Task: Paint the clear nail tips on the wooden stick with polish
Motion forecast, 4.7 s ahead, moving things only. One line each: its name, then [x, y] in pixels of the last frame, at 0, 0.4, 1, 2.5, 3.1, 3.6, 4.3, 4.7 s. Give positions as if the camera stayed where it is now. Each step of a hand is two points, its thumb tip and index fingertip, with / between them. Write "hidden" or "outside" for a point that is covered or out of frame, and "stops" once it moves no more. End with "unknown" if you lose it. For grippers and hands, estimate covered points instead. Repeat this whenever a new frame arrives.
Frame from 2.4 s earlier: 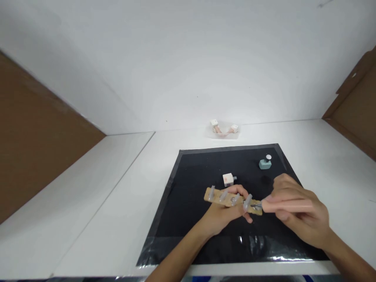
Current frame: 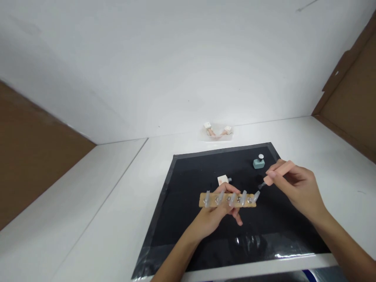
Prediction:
wooden stick with clear nail tips: [228, 201] [228, 200] [228, 200] [235, 206] [235, 206] [241, 209] [243, 212] [244, 213]
pink-handled nail polish brush: [277, 175] [275, 182] [283, 181] [270, 183] [268, 197] [267, 197] [269, 185] [267, 191]
left hand: [236, 199]/[238, 198] [237, 198]/[237, 197] [234, 198]/[236, 195] [247, 205]/[244, 204] [244, 205]/[244, 204] [256, 212]/[248, 209] [256, 213]/[250, 211] [257, 217]/[251, 212]
right hand: [268, 172]/[274, 186] [265, 182]/[268, 195] [273, 182]/[277, 191] [260, 185]/[267, 198] [258, 199]/[267, 211] [260, 206]/[258, 209] [257, 189]/[261, 199] [257, 196]/[259, 204]

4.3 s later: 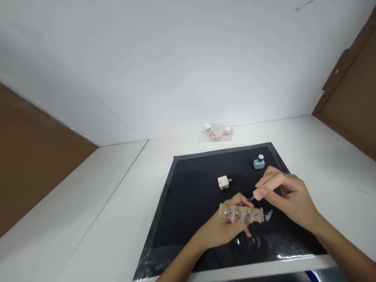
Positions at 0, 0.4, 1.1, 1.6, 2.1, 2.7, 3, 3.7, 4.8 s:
wooden stick with clear nail tips: [243, 214] [243, 215] [242, 215] [242, 215] [240, 215] [246, 221] [250, 227] stops
pink-handled nail polish brush: [267, 188] [266, 194] [266, 195] [273, 201] [268, 198] [271, 200] [259, 203] [258, 181] [245, 176]
left hand: [255, 215]/[250, 213] [256, 220]/[251, 214] [251, 216]/[249, 216] [253, 217]/[250, 215] [250, 217]/[249, 215] [256, 226]/[253, 222] [263, 230]/[255, 240] [265, 236]/[259, 230] [262, 234]/[258, 230]
right hand: [256, 192]/[260, 202] [255, 199]/[258, 207] [255, 202]/[255, 207] [262, 203]/[271, 217] [259, 199]/[271, 215] [267, 207]/[262, 210] [253, 212]/[248, 211] [250, 182]/[252, 191] [240, 176]/[238, 180]

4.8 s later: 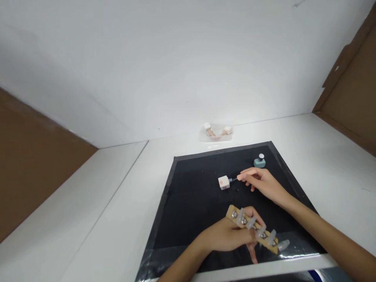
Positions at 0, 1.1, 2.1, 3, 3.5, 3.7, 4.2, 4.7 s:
wooden stick with clear nail tips: [253, 230] [251, 234] [251, 241] [253, 237] [254, 239] [254, 239] [254, 241] [255, 242]
pink-handled nail polish brush: [246, 175] [265, 196] [263, 202] [265, 197] [267, 192] [263, 201] [260, 199] [258, 198]
left hand: [264, 235]/[260, 231] [263, 245]/[260, 239] [260, 252]/[260, 246] [261, 247]/[261, 244] [259, 251]/[260, 244] [262, 251]/[262, 245] [257, 255]/[262, 248] [255, 255]/[261, 248]
right hand: [241, 175]/[238, 180] [255, 197]/[251, 203] [255, 204]/[250, 216] [255, 199]/[253, 212] [258, 194]/[258, 213] [256, 201]/[254, 216] [251, 199]/[253, 210] [250, 197]/[250, 207]

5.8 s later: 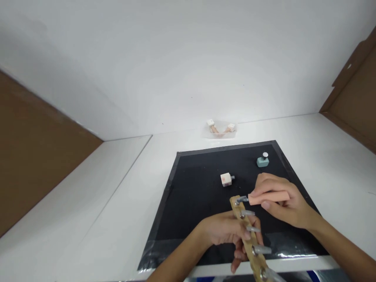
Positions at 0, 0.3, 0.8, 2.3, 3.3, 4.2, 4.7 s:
wooden stick with clear nail tips: [250, 240] [248, 241] [246, 243] [253, 241] [251, 233] [248, 226] [245, 222]
pink-handled nail polish brush: [267, 197] [265, 197] [272, 188] [270, 189] [278, 197] [276, 200] [282, 202]
left hand: [250, 243]/[255, 245] [245, 239]/[254, 247] [244, 243]/[252, 247] [258, 250]/[259, 246] [260, 240]/[259, 238] [255, 228]/[252, 226] [249, 224]/[251, 222]
right hand: [259, 200]/[249, 200] [256, 200]/[247, 202] [262, 187]/[258, 194] [263, 188]/[258, 200] [270, 198]/[264, 212] [268, 200]/[262, 213] [275, 203]/[272, 220]

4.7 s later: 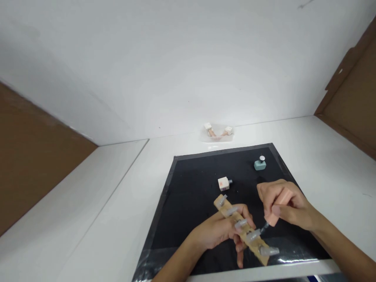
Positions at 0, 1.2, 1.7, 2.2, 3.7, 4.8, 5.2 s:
wooden stick with clear nail tips: [241, 229] [238, 224] [239, 225] [240, 225] [239, 226] [222, 196] [225, 197]
pink-handled nail polish brush: [278, 208] [289, 212] [280, 214] [282, 213] [277, 208] [257, 211] [259, 219]
left hand: [246, 230]/[248, 228] [238, 222]/[243, 222] [240, 223]/[243, 222] [240, 221]/[245, 222] [239, 225]/[243, 222] [235, 187]/[229, 183] [237, 190]/[233, 184]
right hand: [271, 208]/[268, 225] [281, 214]/[277, 231] [274, 216]/[270, 231] [273, 215]/[272, 231] [277, 213]/[264, 212] [254, 211]/[239, 203] [256, 216]/[239, 212]

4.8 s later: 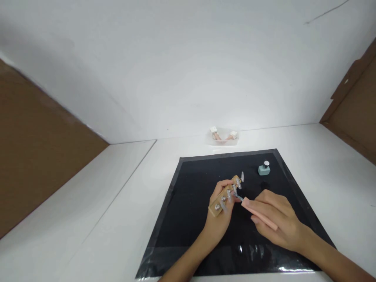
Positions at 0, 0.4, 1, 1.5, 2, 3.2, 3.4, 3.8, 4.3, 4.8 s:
wooden stick with clear nail tips: [225, 197] [228, 198] [228, 200] [229, 200] [228, 199] [229, 208] [231, 210] [235, 214] stops
pink-handled nail polish brush: [257, 212] [259, 219] [261, 223] [258, 215] [261, 221] [271, 187] [270, 192] [267, 198] [265, 204] [265, 202]
left hand: [237, 189]/[233, 186] [240, 193]/[236, 186] [237, 196]/[235, 187] [238, 198]/[236, 189] [237, 195]/[235, 188] [240, 212]/[236, 205] [241, 213]/[236, 208] [249, 219]/[243, 216] stops
right hand: [255, 213]/[241, 203] [256, 217]/[241, 211] [258, 219]/[242, 219] [257, 212]/[242, 210] [258, 217]/[244, 217] [271, 193]/[266, 188] [270, 192]/[265, 196] [264, 194]/[267, 208] [264, 206]/[261, 213] [261, 201]/[258, 207]

